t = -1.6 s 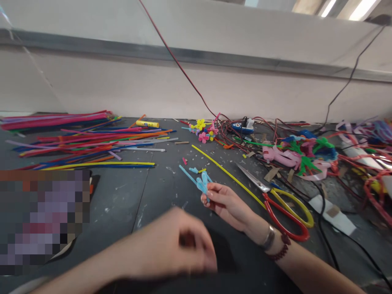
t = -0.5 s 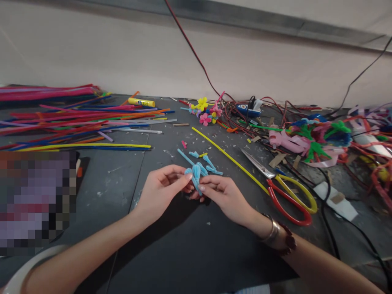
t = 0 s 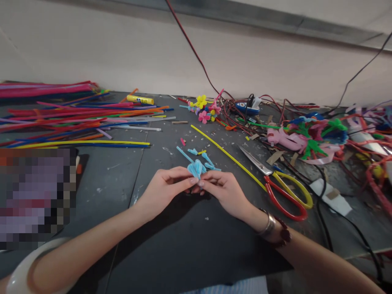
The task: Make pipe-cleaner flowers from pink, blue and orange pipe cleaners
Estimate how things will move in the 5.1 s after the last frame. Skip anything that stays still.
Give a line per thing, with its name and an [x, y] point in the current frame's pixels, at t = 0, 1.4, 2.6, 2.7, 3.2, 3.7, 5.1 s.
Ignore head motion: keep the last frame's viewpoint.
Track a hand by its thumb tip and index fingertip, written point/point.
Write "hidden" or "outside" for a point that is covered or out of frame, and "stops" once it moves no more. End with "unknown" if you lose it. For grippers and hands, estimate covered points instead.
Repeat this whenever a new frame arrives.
light blue pipe-cleaner flower: [196, 170] [203, 186] [186, 162] [185, 162] [187, 162] [199, 173] [196, 171]
light blue pipe-cleaner petal: hidden hidden [196, 171] [196, 171] [205, 159] hidden hidden
left hand: [198, 181]/[199, 187] [205, 196]/[203, 201] [189, 170]/[192, 170] [188, 169]/[191, 169] [190, 170]/[192, 171] [200, 187]/[203, 188] [197, 183]/[197, 187]
right hand: [198, 183]/[196, 186] [204, 181]/[198, 180] [204, 178]/[207, 179] [203, 175]/[205, 176] [209, 165]/[207, 169] [202, 179]/[200, 180] [203, 177]/[203, 185]

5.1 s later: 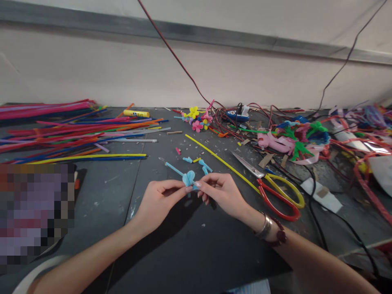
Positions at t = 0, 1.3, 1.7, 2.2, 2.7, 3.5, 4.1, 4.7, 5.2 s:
light blue pipe-cleaner flower: [189, 179] [183, 175] [180, 172] [187, 177] [190, 181] [191, 186] [182, 174] [180, 172] [185, 178]
light blue pipe-cleaner petal: [205, 170] [206, 170] [205, 170] [194, 177] hidden hidden hidden hidden hidden
light blue pipe-cleaner petal: [204, 164] [204, 164] [204, 164] [204, 164] [204, 164] [204, 164] [203, 158] [197, 172] [188, 184]
left hand: [191, 190]/[192, 194] [187, 184]/[186, 189] [185, 181]/[184, 185] [191, 185]/[190, 190] [192, 190]/[191, 196] [194, 198]/[195, 201] [187, 183]/[186, 188] [186, 180]/[184, 188] [190, 186]/[192, 187]
right hand: [196, 184]/[197, 191] [209, 172]/[208, 175] [209, 173]/[209, 175] [195, 183]/[194, 185] [196, 189]/[196, 177] [200, 189]/[197, 188] [208, 166]/[207, 169] [200, 180]/[201, 185] [194, 190]/[195, 188]

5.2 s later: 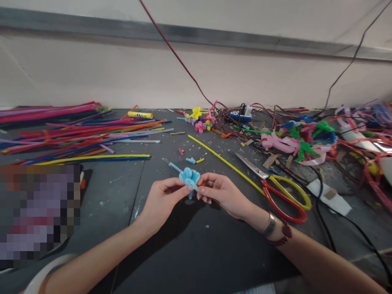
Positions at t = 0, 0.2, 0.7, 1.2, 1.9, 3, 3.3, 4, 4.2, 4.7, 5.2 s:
light blue pipe-cleaner flower: [189, 178] [189, 178] [190, 179] [191, 179] [187, 176] [194, 180] [197, 180] [199, 186] [200, 191] [200, 188] [201, 188]
light blue pipe-cleaner petal: [192, 185] [192, 186] [193, 187] [193, 182] [199, 175] [202, 181] hidden hidden hidden hidden hidden
left hand: [194, 186]/[196, 188] [194, 188]/[196, 188] [195, 189]/[197, 186] [194, 188]/[197, 190] [192, 185]/[195, 195] [196, 189]/[203, 184] [198, 190]/[208, 187] [198, 196]/[207, 208] [199, 200]/[205, 213] [194, 194]/[198, 204] [197, 196]/[200, 206]
right hand: [198, 190]/[198, 188] [199, 191]/[197, 187] [199, 194]/[197, 193] [196, 194]/[198, 196] [201, 189]/[203, 182] [198, 189]/[201, 185] [199, 189]/[202, 183] [200, 197]/[199, 193] [201, 200]/[200, 196] [206, 189]/[202, 182] [207, 183]/[206, 186]

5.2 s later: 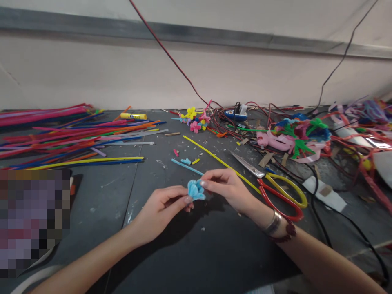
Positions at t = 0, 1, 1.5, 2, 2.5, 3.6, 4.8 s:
light blue pipe-cleaner flower: [195, 190] [187, 180] [191, 185] [192, 182] [191, 184] [189, 195] [188, 187]
left hand: [191, 198]/[194, 209] [185, 188]/[188, 197] [189, 193]/[188, 197] [189, 193]/[189, 196] [188, 194]/[185, 196] [188, 194]/[187, 201] [182, 192]/[186, 191]
right hand: [201, 185]/[200, 189] [196, 189]/[192, 180] [193, 197]/[194, 191] [195, 193]/[193, 189] [190, 196]/[185, 200] [196, 196]/[185, 196] [195, 191]/[188, 194]

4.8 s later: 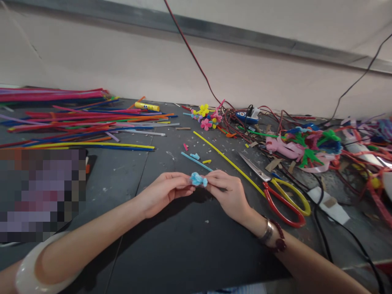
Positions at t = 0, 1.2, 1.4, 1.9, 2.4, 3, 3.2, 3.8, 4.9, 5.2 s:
light blue pipe-cleaner flower: [198, 180] [199, 183] [200, 192] [207, 210] [207, 198] [207, 195] [206, 192] [205, 193] [202, 180] [202, 179]
left hand: [192, 183]/[196, 183] [200, 189]/[202, 198] [202, 200]/[205, 207] [207, 225]/[210, 229] [207, 216]/[206, 215] [202, 205]/[202, 207] [202, 203]/[202, 205] [203, 204]/[208, 201] [198, 187]/[201, 191] [199, 187]/[202, 191]
right hand: [205, 184]/[197, 186] [199, 191]/[198, 192] [201, 203]/[199, 202] [207, 228]/[207, 219] [204, 216]/[205, 209] [202, 203]/[198, 196] [208, 206]/[200, 192] [209, 189]/[203, 185] [203, 190]/[202, 182] [203, 184]/[203, 184]

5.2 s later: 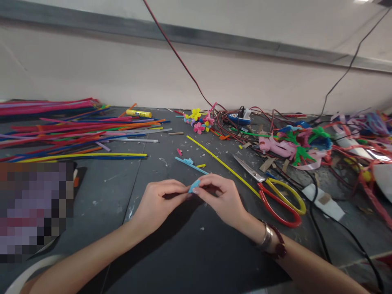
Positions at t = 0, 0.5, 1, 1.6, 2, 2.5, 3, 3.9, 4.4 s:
light blue pipe-cleaner flower: [194, 186] [195, 184] [194, 184] [194, 185] [197, 192] [194, 191] [195, 201] [198, 197] [199, 197]
left hand: [192, 195]/[194, 198] [192, 192]/[193, 189] [189, 191]/[189, 190] [188, 190]/[187, 188] [189, 196]/[187, 193] [187, 195]/[184, 191] [186, 204]/[184, 199] [192, 200]/[188, 196] [193, 199]/[189, 197]
right hand: [195, 191]/[195, 191] [197, 189]/[198, 190] [197, 191]/[196, 190] [201, 191]/[200, 187] [200, 195]/[200, 192] [202, 191]/[199, 192] [199, 213]/[198, 201] [205, 196]/[204, 206] [204, 192]/[204, 200]

